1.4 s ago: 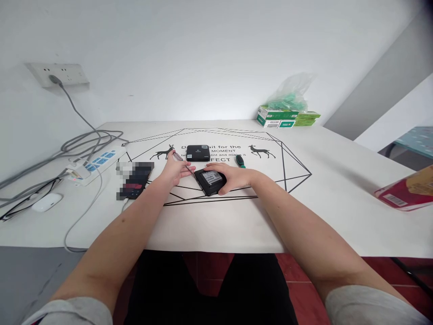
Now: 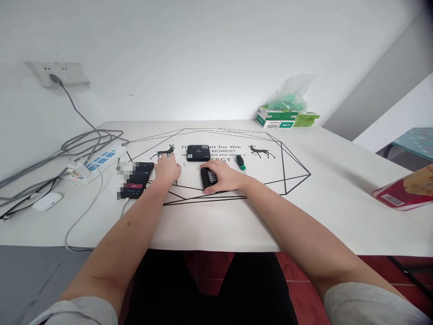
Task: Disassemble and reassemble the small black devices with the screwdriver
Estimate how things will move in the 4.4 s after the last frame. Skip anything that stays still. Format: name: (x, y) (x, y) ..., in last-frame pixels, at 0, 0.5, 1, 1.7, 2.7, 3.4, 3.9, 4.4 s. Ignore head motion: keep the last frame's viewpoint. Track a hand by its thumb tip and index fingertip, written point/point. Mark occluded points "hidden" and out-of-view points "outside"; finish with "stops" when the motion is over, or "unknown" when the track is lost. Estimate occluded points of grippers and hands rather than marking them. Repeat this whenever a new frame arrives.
black device cover with label: (210, 176) (210, 177) (211, 176) (209, 176) (219, 192) (212, 197) stops
left hand: (179, 166)/(177, 157) (209, 195)/(206, 159) (209, 195)/(205, 155) (209, 195)/(201, 154) (202, 184)/(199, 165) (205, 182)/(200, 167) (204, 181)/(198, 168) (198, 164)/(202, 162)
right hand: (204, 194)/(199, 169) (208, 193)/(202, 172) (207, 192)/(199, 170) (207, 190)/(200, 170) (233, 202)/(230, 184) (208, 174)/(203, 172) (202, 172)/(200, 171) (220, 153)/(227, 160)

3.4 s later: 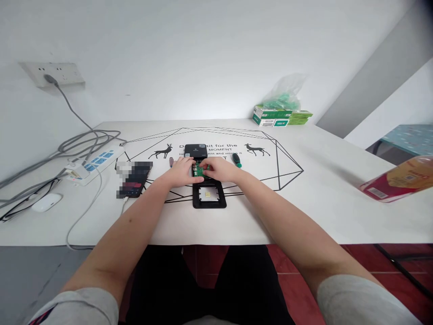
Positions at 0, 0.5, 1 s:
green circuit board: (201, 171) (207, 172) (207, 164)
left hand: (202, 180)/(197, 165) (201, 180)/(196, 167) (195, 163)/(199, 161)
right hand: (204, 172)/(200, 171) (199, 171)/(197, 170) (217, 152)/(223, 159)

